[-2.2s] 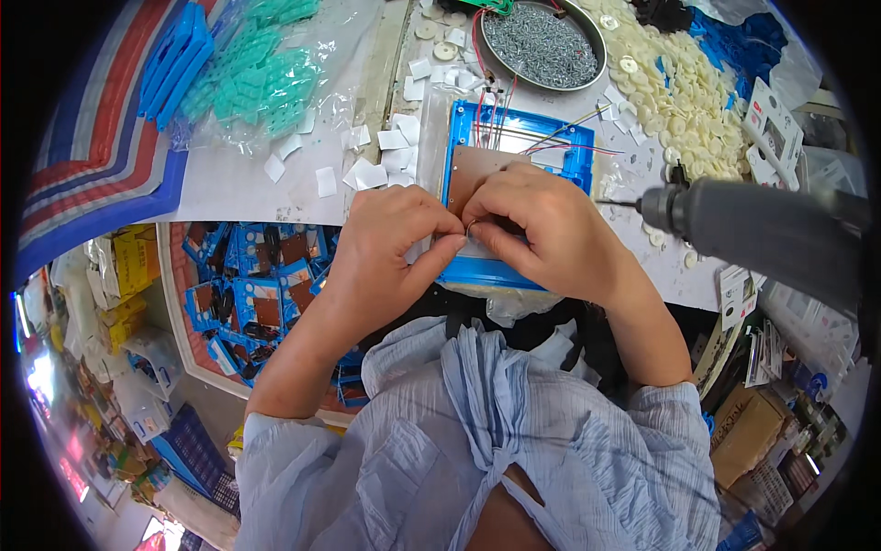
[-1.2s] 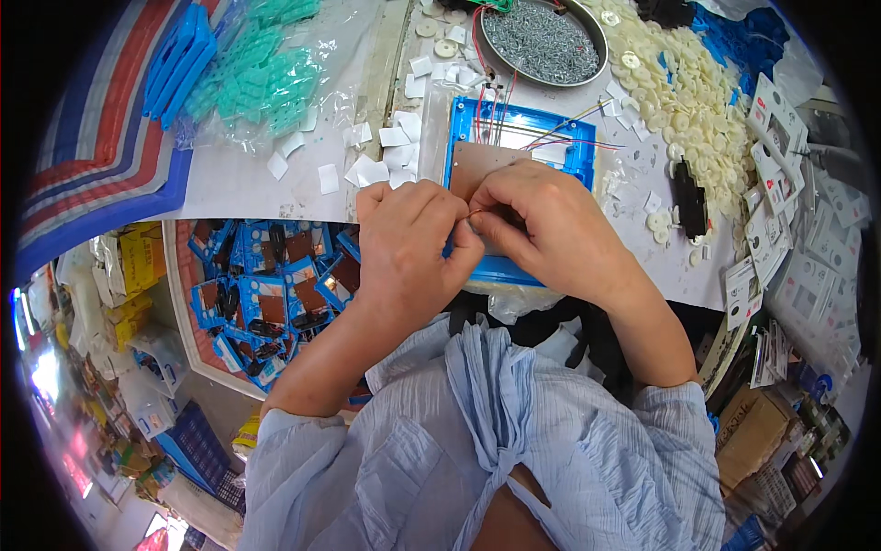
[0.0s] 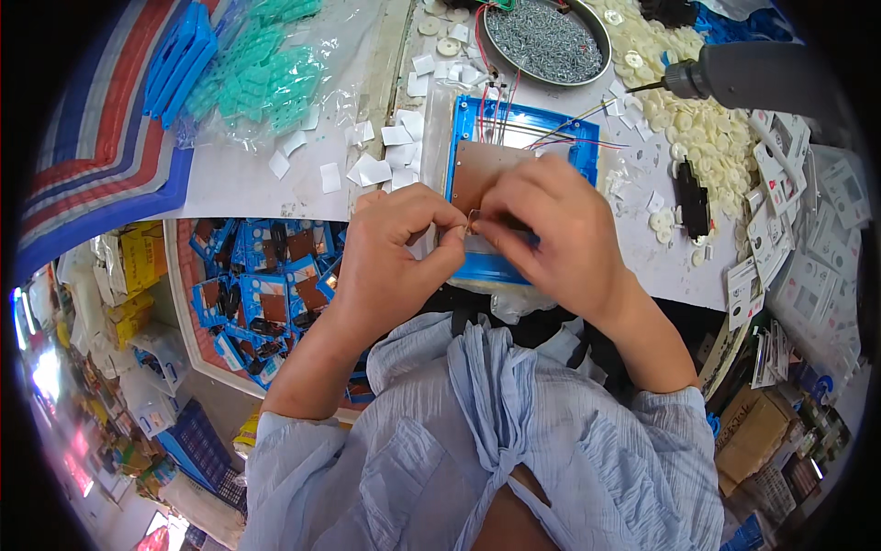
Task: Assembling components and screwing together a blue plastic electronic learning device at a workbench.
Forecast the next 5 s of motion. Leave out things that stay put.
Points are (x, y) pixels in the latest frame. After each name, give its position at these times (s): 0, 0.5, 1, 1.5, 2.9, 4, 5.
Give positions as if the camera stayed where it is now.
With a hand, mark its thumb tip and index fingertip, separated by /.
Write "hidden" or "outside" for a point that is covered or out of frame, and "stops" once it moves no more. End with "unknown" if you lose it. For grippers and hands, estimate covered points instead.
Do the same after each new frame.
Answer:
blue plastic device casing with brown circuit board and wires: (519, 171) (519, 171) (519, 171) (519, 171) (519, 171) (512, 192) (507, 193)
left hand: (454, 238)/(452, 233) (479, 249)/(487, 241) (482, 250)/(490, 239) (468, 236)/(472, 229) (466, 237)/(474, 213) (404, 215)/(406, 216) (457, 189)/(452, 191)
right hand: (490, 226)/(496, 211) (504, 255)/(504, 236) (504, 251)/(504, 233) (508, 258)/(504, 243) (500, 276)/(494, 238) (502, 298)/(474, 233) (500, 298)/(469, 235)

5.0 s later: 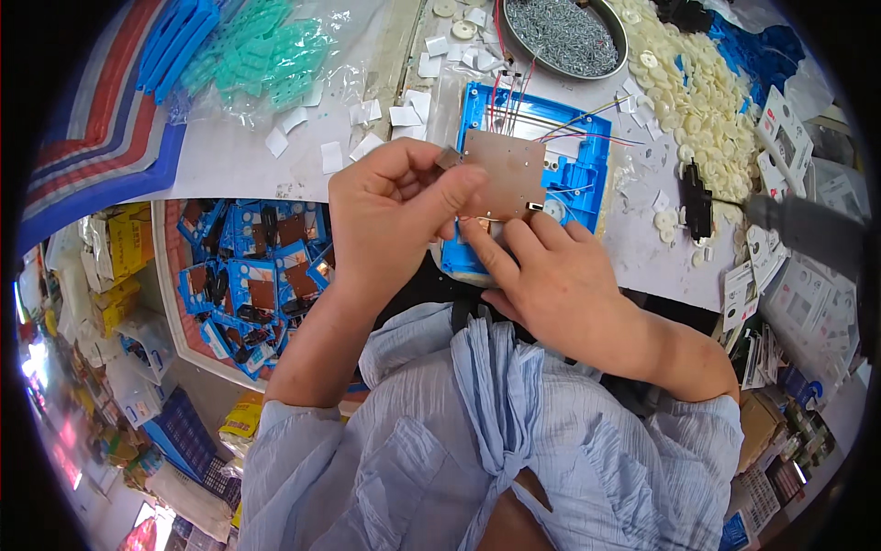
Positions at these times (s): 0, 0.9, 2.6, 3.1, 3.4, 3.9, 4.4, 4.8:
blue plastic device casing with brown circuit board and wires: (527, 180) (532, 181) (525, 184) (526, 185) (525, 187) (530, 201) (508, 200) (531, 182)
left hand: (469, 175)/(462, 176) (487, 221)/(494, 209) (500, 297)/(545, 285) (514, 301)/(534, 283) (521, 305)/(535, 288) (485, 154)/(481, 124) (448, 156)/(422, 93) (494, 135)/(485, 55)
right hand: (502, 290)/(475, 224) (517, 288)/(508, 242) (558, 291)/(559, 281) (569, 280)/(571, 274) (575, 279)/(576, 276) (567, 147)/(592, 129) (513, 126)/(523, 98) (560, 114)/(562, 91)

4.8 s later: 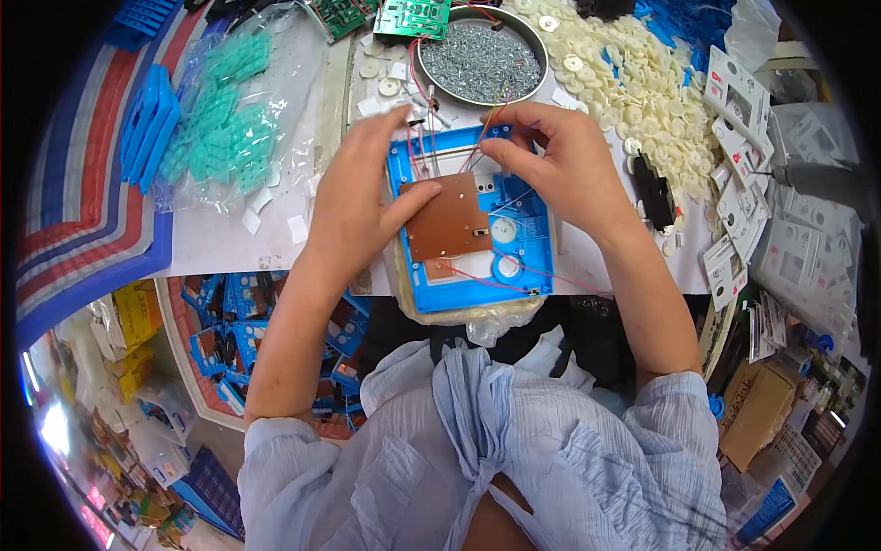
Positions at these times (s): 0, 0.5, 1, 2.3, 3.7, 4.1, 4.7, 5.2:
blue plastic device casing with brown circuit board and wires: (471, 220) (468, 230) (474, 227) (470, 243) stops
left hand: (433, 183)/(407, 112) (455, 281)/(472, 239) (448, 269)/(479, 212) (461, 185)/(459, 175) (476, 213)/(473, 210) (477, 215)/(477, 204) (477, 197)/(489, 180) (473, 185)/(471, 174)
right hand: (490, 148)/(490, 124) (469, 177)/(470, 157) (482, 283)/(463, 266) (505, 194)/(509, 184) (499, 255)/(497, 241) (497, 256)/(496, 239) (499, 252)/(498, 239) (526, 223)/(512, 209)

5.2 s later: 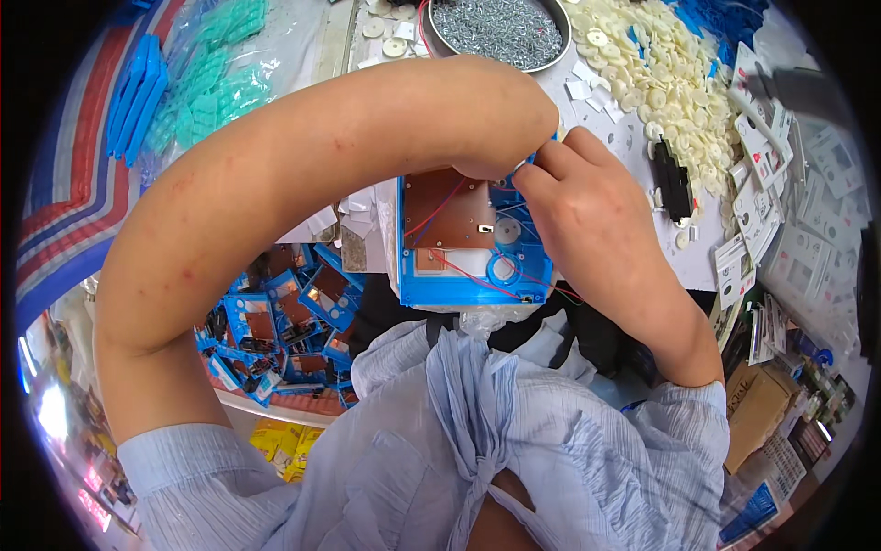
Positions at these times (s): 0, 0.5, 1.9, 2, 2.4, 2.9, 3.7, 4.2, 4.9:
left hand: (483, 156)/(480, 143) (473, 157)/(479, 151) (479, 167)/(477, 156) (478, 167)/(477, 157) (469, 192)/(475, 167) (428, 101)/(406, 95) (431, 167)/(430, 157) (448, 182)/(457, 169) (453, 187)/(454, 173)
right hand: (539, 201)/(525, 184) (514, 189)/(520, 181) (518, 225)/(501, 186) (518, 227)/(503, 185) (520, 247)/(503, 185) (511, 248)/(496, 190) (479, 188)/(471, 151) (610, 126)/(622, 35) (506, 217)/(489, 175)

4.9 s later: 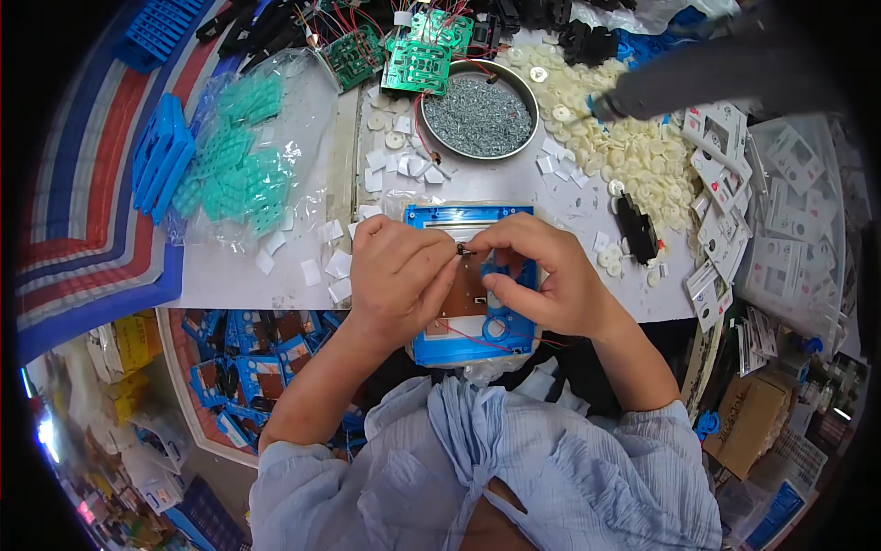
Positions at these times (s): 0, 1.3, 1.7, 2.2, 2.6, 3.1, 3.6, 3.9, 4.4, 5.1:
long black plastic component: (595, 44) (596, 41) (613, 27) (507, 290) (483, 276) (483, 274) (463, 276) stops
left hand: (450, 261)/(451, 251) (438, 258)/(438, 246) (440, 252)/(440, 243) (423, 247)/(423, 238) (416, 240)/(416, 228) (419, 242)/(417, 231) (433, 251)/(433, 242) (444, 251)/(440, 243) (438, 262)/(440, 251) (447, 260)/(448, 251)
right hand: (493, 283)/(478, 251) (583, 47)/(610, 36) (610, 40)/(627, 25) (548, 278)/(526, 251) (477, 241)/(447, 212) (501, 330)/(509, 246) (516, 295)/(492, 271) (507, 312)/(495, 286) stops

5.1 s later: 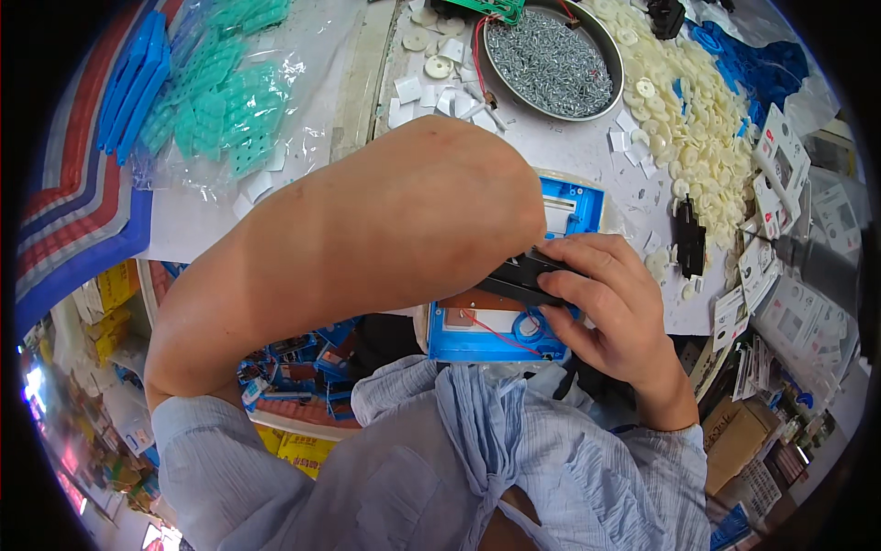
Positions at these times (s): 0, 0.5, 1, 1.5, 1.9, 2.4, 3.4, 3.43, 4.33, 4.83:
long black plastic component: (515, 277) (549, 298) (527, 288) (532, 283) (511, 292) (506, 289) (502, 288) (502, 287) (511, 308) (496, 295)
left hand: (492, 242)/(494, 230) (467, 267)/(463, 259) (465, 250)/(464, 244) (457, 305)/(464, 261) (458, 327)/(469, 263) (464, 292)/(467, 263) (466, 252)/(471, 239) (465, 253)/(470, 241) (465, 277)/(458, 267) (454, 296)/(464, 278)
right hand: (548, 306)/(548, 278) (547, 307)/(545, 276) (546, 306)/(545, 272) (545, 313)/(541, 276) (542, 327)/(511, 264) (541, 320)/(517, 259) (543, 324)/(527, 263) (544, 324)/(528, 263) (538, 329)/(509, 279) (541, 323)/(508, 283)

